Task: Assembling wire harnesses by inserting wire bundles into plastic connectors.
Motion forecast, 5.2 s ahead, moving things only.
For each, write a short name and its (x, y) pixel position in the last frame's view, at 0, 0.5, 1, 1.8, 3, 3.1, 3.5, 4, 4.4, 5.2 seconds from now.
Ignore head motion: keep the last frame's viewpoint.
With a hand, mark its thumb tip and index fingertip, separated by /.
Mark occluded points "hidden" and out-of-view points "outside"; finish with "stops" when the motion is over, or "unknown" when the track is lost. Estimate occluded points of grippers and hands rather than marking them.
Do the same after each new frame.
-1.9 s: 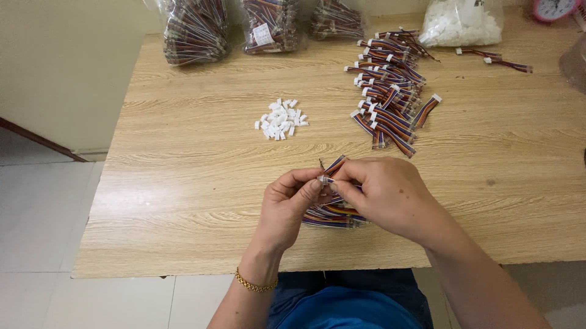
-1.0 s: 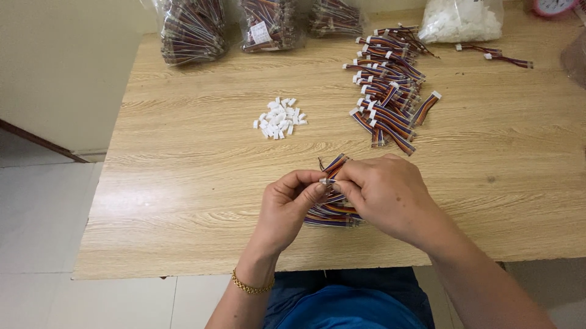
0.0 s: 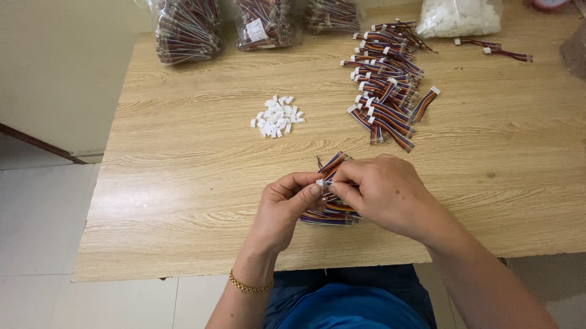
multicolored ribbon wire bundle: (330, 185) (329, 185) (331, 185) (328, 185) (325, 184) (324, 184) (325, 182) (342, 185) (341, 187) (329, 187)

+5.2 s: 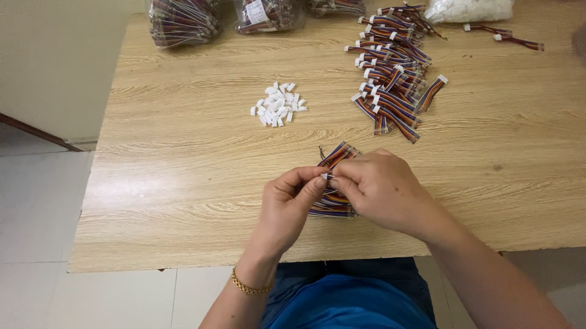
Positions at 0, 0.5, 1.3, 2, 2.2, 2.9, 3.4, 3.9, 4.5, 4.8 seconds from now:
white plastic connector: (324, 176) (316, 165) (316, 157) (319, 167) (319, 170) (319, 173) stops
multicolored ribbon wire bundle: (332, 178) (343, 169) (352, 164) (342, 172) (340, 174) (339, 175) stops
left hand: (324, 179)/(328, 170) (315, 166)/(318, 158) (316, 170)/(318, 174) (315, 177)/(316, 167) (313, 172)/(315, 158) (316, 173)/(322, 164) stops
right hand: (334, 177)/(342, 190) (340, 169)/(335, 178) (360, 172)/(357, 176) (337, 179)/(337, 187) stops

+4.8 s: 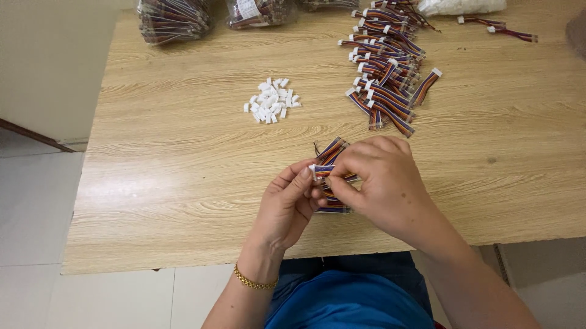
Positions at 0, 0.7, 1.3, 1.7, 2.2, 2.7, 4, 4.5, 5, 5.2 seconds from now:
white plastic connector: (312, 171) (311, 168) (313, 172) (310, 172) (311, 174) (314, 176) (299, 109) (313, 55) (318, 55) (320, 53)
multicolored ribbon wire bundle: (331, 172) (332, 169) (331, 173) (330, 172) (330, 173) (331, 176) (319, 105) (330, 49) (334, 49) (336, 46)
left hand: (307, 169)/(316, 162) (308, 167)/(317, 158) (310, 169)/(320, 162) (306, 173)/(313, 163) (306, 172)/(317, 163) (309, 178)/(317, 167) (296, 109)/(302, 97) (307, 53)/(314, 46) (314, 52)/(321, 45) (316, 51)/(323, 43)
right hand: (330, 176)/(335, 183) (328, 174)/(333, 179) (328, 179)/(333, 182) (331, 178)/(333, 182) (327, 182)/(331, 183) (330, 179)/(338, 188) (315, 108)/(321, 116) (328, 49)/(334, 59) (332, 49)/(336, 53) (334, 46)/(338, 54)

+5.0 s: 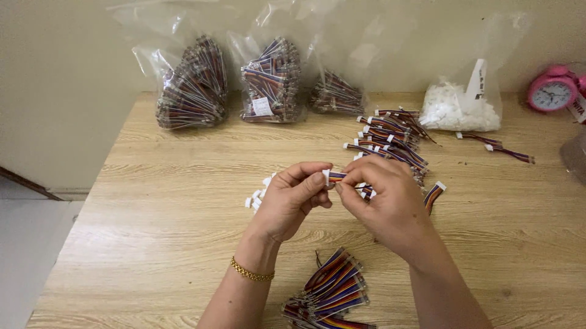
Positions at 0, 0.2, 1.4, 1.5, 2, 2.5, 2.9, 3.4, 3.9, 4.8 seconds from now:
right hand: (341, 184)/(345, 190) (344, 184)/(348, 194) (349, 183)/(354, 195) (351, 182)/(356, 195) (351, 189)/(357, 197) (351, 188)/(354, 197) (346, 185)/(354, 192) stops

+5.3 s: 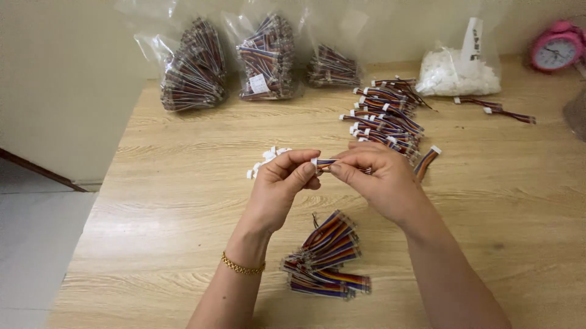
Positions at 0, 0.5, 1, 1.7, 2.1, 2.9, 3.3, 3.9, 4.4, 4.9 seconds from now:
white plastic connector: (314, 164) (312, 182) (304, 193) (309, 192) (329, 163) hidden hidden hidden hidden hidden
multicolored ribbon wire bundle: (337, 164) (328, 184) (321, 194) (323, 194) (347, 167) hidden hidden hidden hidden hidden
multicolored ribbon wire bundle: hidden hidden hidden hidden hidden (325, 220) (329, 190) (333, 201) (336, 203) (335, 207)
left hand: (311, 165)/(315, 154) (311, 186)/(314, 173) (300, 194)/(305, 182) (308, 195)/(311, 182) (313, 183)/(307, 168) (321, 240)/(318, 210) (317, 200)/(325, 196) (330, 208)/(334, 206) (335, 205)/(338, 204) (335, 210)/(337, 211)
right hand: (335, 169)/(337, 170) (328, 192)/(331, 196) (316, 201)/(323, 205) (322, 198)/(326, 202) (357, 173)/(351, 169) (332, 219)/(330, 203) (344, 189)/(342, 175) (344, 191)/(336, 183) (341, 191)/(331, 185) (340, 195)/(328, 188)

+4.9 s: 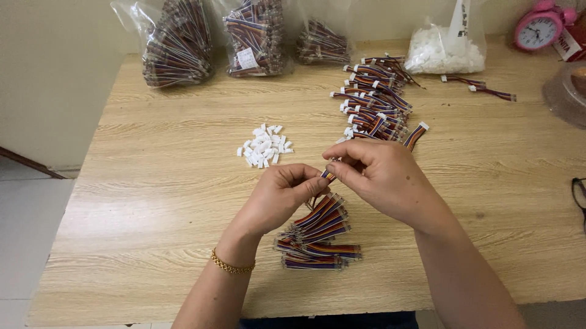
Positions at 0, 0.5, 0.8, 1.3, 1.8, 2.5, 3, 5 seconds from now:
multicolored ribbon wire bundle: (327, 176) (325, 166) (326, 159) (318, 157) (325, 150) (318, 155) (312, 159) hidden
white plastic connector: hidden hidden hidden hidden (272, 159) hidden hidden (249, 129)
left hand: (326, 180)/(328, 182) (318, 169)/(321, 172) (309, 164)/(312, 167) (312, 157)/(311, 157) (295, 149)/(299, 151) (304, 160)/(305, 159) (302, 159)/(304, 159) (252, 133)/(251, 125)
right hand: (331, 163)/(320, 156) (337, 153)/(327, 147) (342, 152)/(338, 141) (319, 153)/(322, 152) (325, 146)/(329, 150) (319, 152)/(326, 153) (313, 157)/(317, 158) unknown

